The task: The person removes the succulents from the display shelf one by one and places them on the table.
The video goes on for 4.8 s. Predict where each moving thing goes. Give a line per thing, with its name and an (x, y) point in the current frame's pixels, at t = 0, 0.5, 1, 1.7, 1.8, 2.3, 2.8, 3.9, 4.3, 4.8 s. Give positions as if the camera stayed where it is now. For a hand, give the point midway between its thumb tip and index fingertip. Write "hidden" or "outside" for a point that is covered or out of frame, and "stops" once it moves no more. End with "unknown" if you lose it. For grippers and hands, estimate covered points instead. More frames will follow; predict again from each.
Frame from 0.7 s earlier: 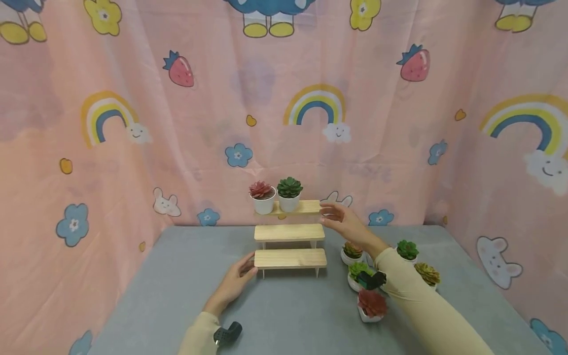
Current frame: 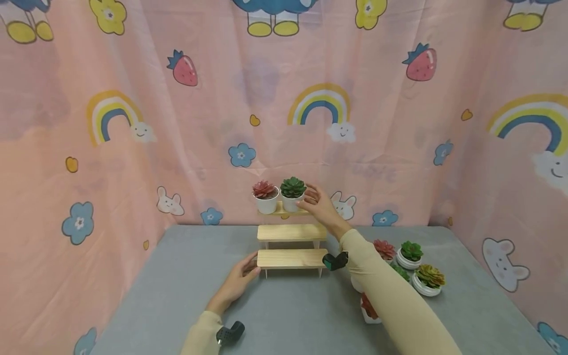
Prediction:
dark green succulent in round white pot: (292, 193) (292, 193) (298, 195) (311, 198) (313, 199) (319, 203) (324, 209) (348, 227) (356, 234) (369, 244)
right hand: (310, 192) (304, 191) (305, 195) (320, 196) (323, 197) (333, 200) (336, 206) (362, 223) (370, 230) (384, 240)

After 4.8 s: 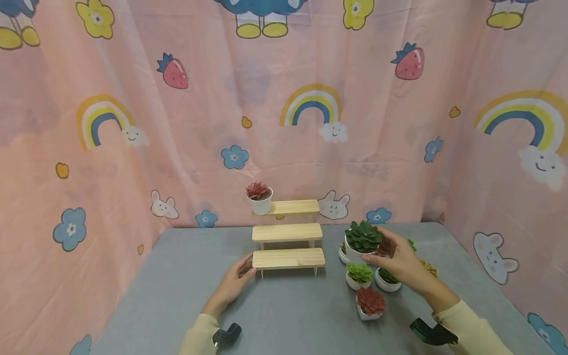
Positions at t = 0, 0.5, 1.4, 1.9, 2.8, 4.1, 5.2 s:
dark green succulent in round white pot: (362, 242) (377, 252) (404, 275) (410, 286) (409, 299) stops
right hand: (376, 237) (390, 248) (412, 268) (417, 282) (418, 292) (416, 291) (418, 255)

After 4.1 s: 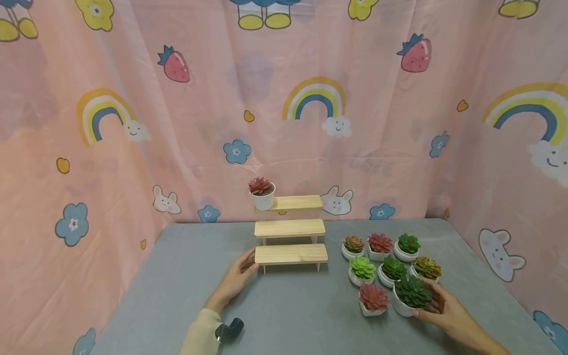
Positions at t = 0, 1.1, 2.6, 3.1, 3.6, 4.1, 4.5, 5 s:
right hand: (420, 288) (422, 253) (337, 211) (304, 203) (285, 195) (276, 191) stops

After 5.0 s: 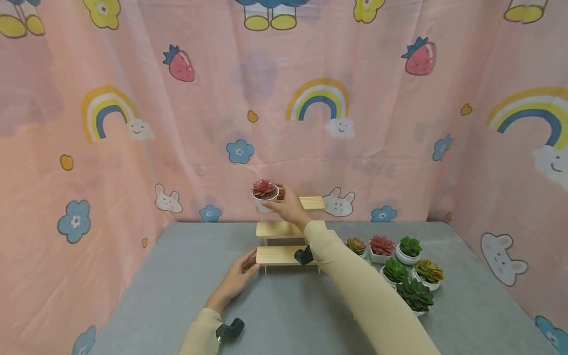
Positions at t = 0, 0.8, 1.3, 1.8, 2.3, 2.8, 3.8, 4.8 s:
red succulent in round white pot: (264, 195) (268, 197) (274, 199) (283, 202) (289, 205) (296, 207) (308, 210) (334, 217)
right hand: (276, 193) (278, 195) (284, 197) (293, 200) (300, 203) (306, 205) (318, 208) (344, 214)

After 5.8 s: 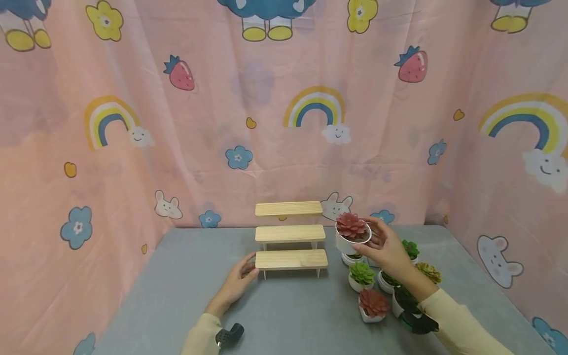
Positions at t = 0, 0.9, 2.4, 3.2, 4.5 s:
red succulent in round white pot: (352, 233) (384, 243) (436, 261) (452, 274) (454, 303)
right hand: (362, 229) (395, 240) (446, 258) (461, 270) (461, 297)

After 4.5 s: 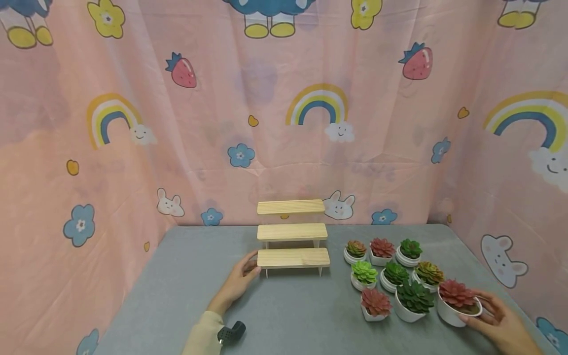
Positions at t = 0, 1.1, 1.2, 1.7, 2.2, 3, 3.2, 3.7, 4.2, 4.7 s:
right hand: (464, 297) (463, 301) (463, 301) (462, 300) (468, 292) (470, 279) (462, 274) (437, 259) (422, 251) (403, 241)

